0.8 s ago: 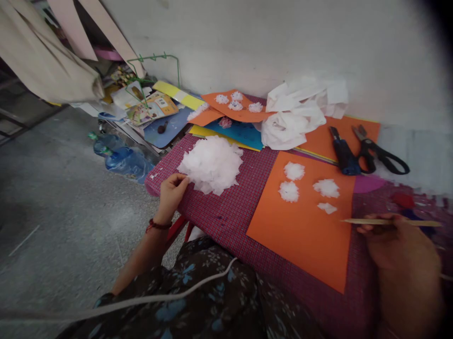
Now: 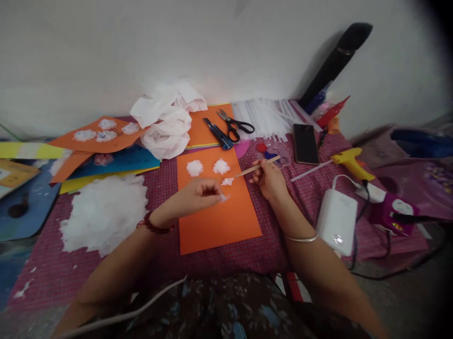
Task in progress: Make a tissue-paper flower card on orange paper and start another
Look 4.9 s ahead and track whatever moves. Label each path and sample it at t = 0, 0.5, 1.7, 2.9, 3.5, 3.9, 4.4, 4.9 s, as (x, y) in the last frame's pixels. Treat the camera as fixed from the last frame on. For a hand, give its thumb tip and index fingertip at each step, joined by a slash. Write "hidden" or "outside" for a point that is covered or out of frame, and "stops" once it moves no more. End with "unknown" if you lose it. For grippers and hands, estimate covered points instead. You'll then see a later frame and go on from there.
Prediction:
wooden stick: (257, 167) (258, 167) (243, 204) (229, 204) (254, 183) (251, 178) (249, 175) (249, 171)
small white tissue square: (224, 198) (221, 194) (225, 186) hidden hidden hidden hidden hidden
left hand: (223, 198)/(220, 202) (215, 190)/(217, 194) (222, 182)/(222, 185) (221, 182)/(224, 185) (221, 180)/(224, 177) (224, 179)/(225, 176) (222, 179)/(225, 178) (225, 183)/(226, 183)
right hand: (260, 155)/(256, 163) (256, 162)/(254, 166) (239, 205)/(229, 200) (227, 205)/(225, 205) (249, 180)/(244, 185) (247, 174)/(243, 183) (243, 171)/(241, 179) (244, 167)/(241, 173)

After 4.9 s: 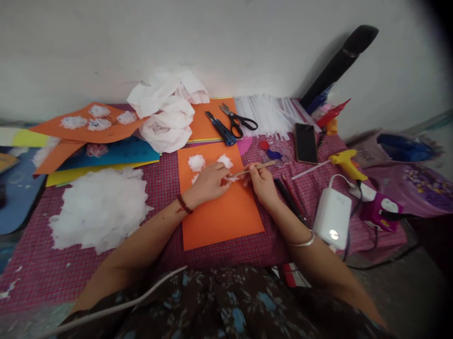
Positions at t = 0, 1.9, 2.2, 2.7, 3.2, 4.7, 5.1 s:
wooden stick: (253, 169) (263, 170) (261, 172) (262, 170) (253, 182) (267, 171) (266, 173)
small white tissue square: hidden (139, 233) (213, 190) (226, 184) (229, 184) hidden hidden
left hand: (227, 180)/(229, 180) (135, 237)/(132, 230) (208, 189)/(210, 194) (224, 182)/(228, 184) (225, 179)/(228, 182) (126, 165)/(143, 158) (130, 247)/(133, 246)
right hand: (249, 164)/(244, 171) (262, 164)/(260, 170) (258, 167)/(255, 172) (257, 165)/(254, 171) (245, 181)/(239, 184) (267, 169)/(264, 172) (265, 171)/(262, 173)

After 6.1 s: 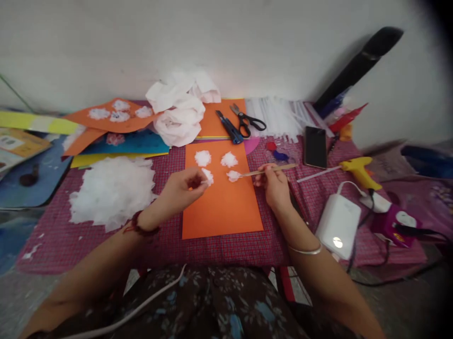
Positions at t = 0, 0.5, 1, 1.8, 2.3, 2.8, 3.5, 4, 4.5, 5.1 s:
small white tissue square: (207, 183) (227, 165) (225, 166) (225, 170) (231, 175) (232, 177) (237, 177) (239, 175) hidden hidden
left hand: (207, 183)/(203, 187) (224, 165)/(224, 167) (221, 166)/(222, 167) (221, 169)/(220, 171) (231, 177)/(230, 174) (230, 175)/(231, 179) (232, 175)/(233, 179) (238, 172)/(236, 176) (231, 166)/(232, 170) (230, 167)/(232, 170)
right hand: (265, 164)/(260, 170) (258, 165)/(253, 171) (253, 167)/(249, 173) (258, 161)/(255, 170) (257, 160)/(253, 168) (256, 160)/(253, 168) (264, 157)/(260, 166) (259, 163)/(254, 170) (257, 163)/(253, 170) (266, 159)/(260, 168)

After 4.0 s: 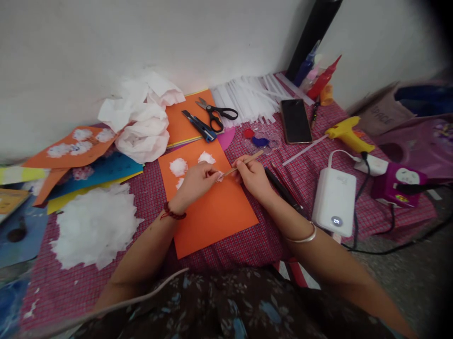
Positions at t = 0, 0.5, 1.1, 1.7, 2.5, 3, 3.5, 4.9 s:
left hand: (217, 173)/(216, 178) (209, 169)/(212, 172) (209, 169)/(212, 172) (214, 172)/(220, 173) (214, 174)/(216, 180) (206, 169)/(210, 174) (217, 175)/(219, 176) (202, 161)/(206, 164)
right hand: (234, 159)/(233, 167) (232, 159)/(232, 167) (240, 153)/(239, 163) (232, 159)/(232, 167) (242, 152)/(240, 159) (233, 158)/(234, 166) (230, 162)/(230, 167) (237, 158)/(237, 163)

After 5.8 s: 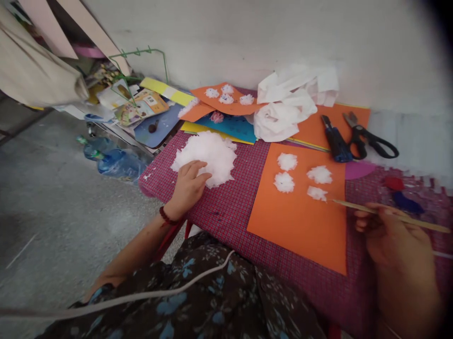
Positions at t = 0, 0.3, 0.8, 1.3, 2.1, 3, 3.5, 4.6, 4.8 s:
wooden stick: (389, 215) (390, 216) (389, 216) (378, 212) (371, 206) (372, 213) (327, 222) (386, 213) (381, 211)
small white tissue square: hidden hidden (226, 171) (322, 189) (324, 206) (319, 197) hidden hidden hidden
left hand: (203, 179)/(211, 178) (209, 171)/(209, 173) (229, 169)/(219, 169) (322, 187)/(313, 190) (324, 207)/(315, 205) (315, 191)/(317, 194) (317, 182)/(324, 186) (324, 192)/(312, 193) (315, 190)/(315, 194)
right hand: (372, 206)/(371, 209) (372, 206)/(370, 209) (374, 205)/(367, 206) (375, 202)/(356, 206) (367, 197)/(347, 199) (366, 204)/(344, 207) (325, 215)/(313, 213) (386, 202)/(362, 206) (380, 201)/(357, 205)

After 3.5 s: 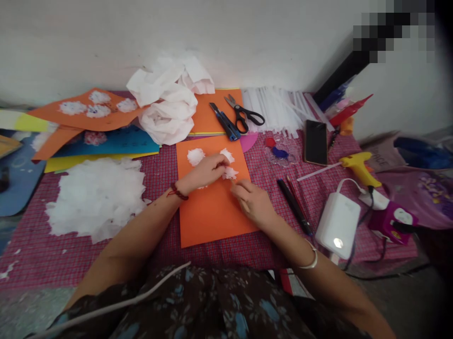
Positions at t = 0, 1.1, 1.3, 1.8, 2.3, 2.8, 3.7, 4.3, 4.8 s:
wooden stick: (241, 198) (264, 173) (262, 173) (257, 173) (267, 171) (266, 174) (268, 172) (266, 172) (270, 171)
small white tissue square: hidden hidden hidden hidden hidden hidden (142, 215) (232, 175) (230, 177)
left hand: (222, 168)/(229, 169) (231, 174)/(224, 178) (226, 174)/(227, 178) (229, 174)/(227, 178) (222, 170)/(230, 165) (171, 244)/(175, 246) (138, 217)/(139, 221) (229, 174)/(229, 178) (226, 178)/(229, 181)
right hand: (237, 193)/(231, 196) (260, 167)/(253, 174) (257, 168)/(251, 174) (251, 168)/(246, 175) (264, 164)/(259, 170) (259, 173)/(258, 173) (260, 169)/(257, 173) (262, 166)/(257, 171) (266, 165)/(260, 171)

